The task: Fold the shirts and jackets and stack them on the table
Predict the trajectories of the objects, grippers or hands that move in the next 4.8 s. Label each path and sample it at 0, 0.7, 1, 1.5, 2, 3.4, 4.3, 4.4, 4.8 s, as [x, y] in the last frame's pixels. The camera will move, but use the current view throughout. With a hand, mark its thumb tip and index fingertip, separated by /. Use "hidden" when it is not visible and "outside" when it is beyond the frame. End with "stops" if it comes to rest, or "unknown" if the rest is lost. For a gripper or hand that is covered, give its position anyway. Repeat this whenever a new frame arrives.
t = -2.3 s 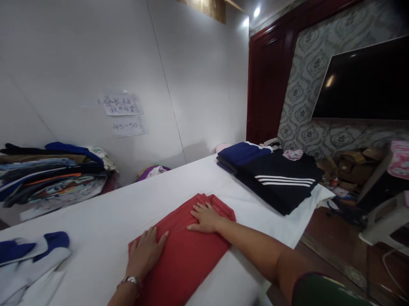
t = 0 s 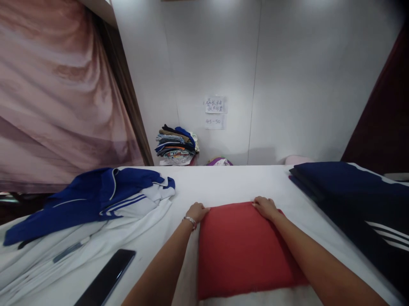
red folded shirt: [243, 247] [243, 248] [245, 248] [247, 243] [249, 241] [249, 243] [255, 245] [253, 245] [248, 242]
right hand: [254, 203]/[254, 205] [247, 216]/[247, 208] [260, 231]/[256, 217] [281, 255]/[276, 235] [303, 257]/[301, 238] [264, 231]/[263, 216] [286, 240]/[283, 219] [278, 238]/[277, 217] [259, 253]/[256, 232]

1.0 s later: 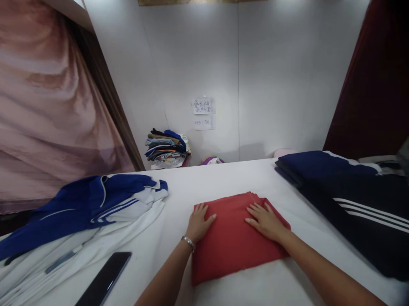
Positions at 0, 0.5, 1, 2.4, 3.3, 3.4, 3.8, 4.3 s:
red folded shirt: [235, 235] [236, 230] [238, 228] [238, 230] [244, 231] [242, 231] [237, 230] [233, 232]
left hand: [215, 215]/[208, 206] [212, 234]/[205, 220] [207, 237]/[197, 229] [218, 229]/[208, 216] [202, 221]/[197, 218] [205, 221]/[197, 213] [216, 229]/[207, 217] [198, 220]/[191, 216]
right hand: [247, 218]/[245, 207] [266, 237]/[262, 221] [284, 236]/[283, 220] [250, 218]/[250, 205] [271, 224]/[268, 206] [263, 222]/[262, 205] [248, 238]/[245, 220] [278, 235]/[280, 217]

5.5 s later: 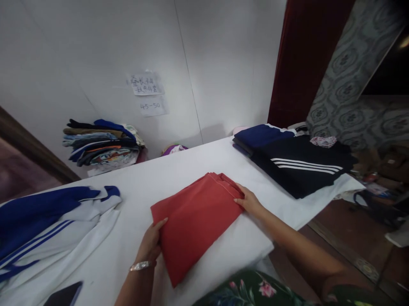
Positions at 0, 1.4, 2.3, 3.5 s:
left hand: [170, 220]/[170, 215] [165, 205]/[164, 203] [161, 206]/[164, 207] [182, 212]/[179, 207]
right hand: [235, 199]/[234, 182] [203, 186]/[203, 180] [206, 177]/[205, 177] [230, 196]/[229, 187]

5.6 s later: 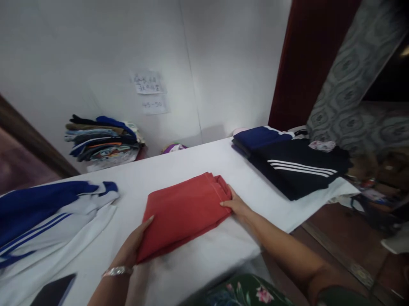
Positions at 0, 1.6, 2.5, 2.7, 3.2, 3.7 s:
red folded shirt: [185, 212] [258, 133] stops
blue and white track jacket: [45, 217] [45, 217] [45, 217] [45, 217] [45, 217] outside
left hand: [159, 218]/[162, 220] [251, 138]/[247, 142] [219, 172]/[216, 175] [206, 179]/[204, 182] [123, 218]/[127, 216] outside

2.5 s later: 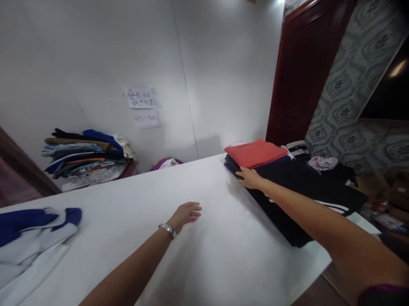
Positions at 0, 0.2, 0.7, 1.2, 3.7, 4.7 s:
blue and white track jacket: [32, 231] [32, 231] [32, 231] outside [186, 225] [167, 250]
left hand: [201, 204]/[200, 206] [182, 218]/[183, 218] [46, 289]/[60, 281] outside [124, 256]/[126, 253] [142, 240]/[147, 239]
right hand: [236, 180]/[235, 173] [218, 219]/[212, 208] outside/[150, 305] outside/[141, 296] unknown

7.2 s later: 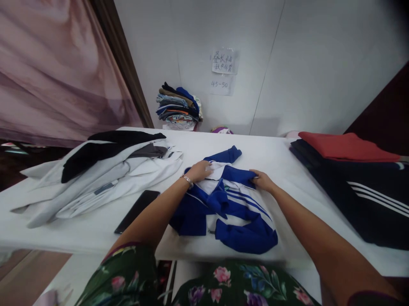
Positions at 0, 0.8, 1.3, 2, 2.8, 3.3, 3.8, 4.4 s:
blue and white track jacket: [225, 202] [222, 195] [220, 200] [231, 151] [244, 173] [249, 182] [249, 183] [264, 184]
left hand: [210, 170]/[211, 165] [194, 154]/[195, 161] [192, 173]/[191, 172] [180, 80]/[181, 76] unknown
right hand: [254, 182]/[248, 173] [251, 159]/[247, 162] [236, 180]/[246, 165] [307, 103]/[307, 94] unknown

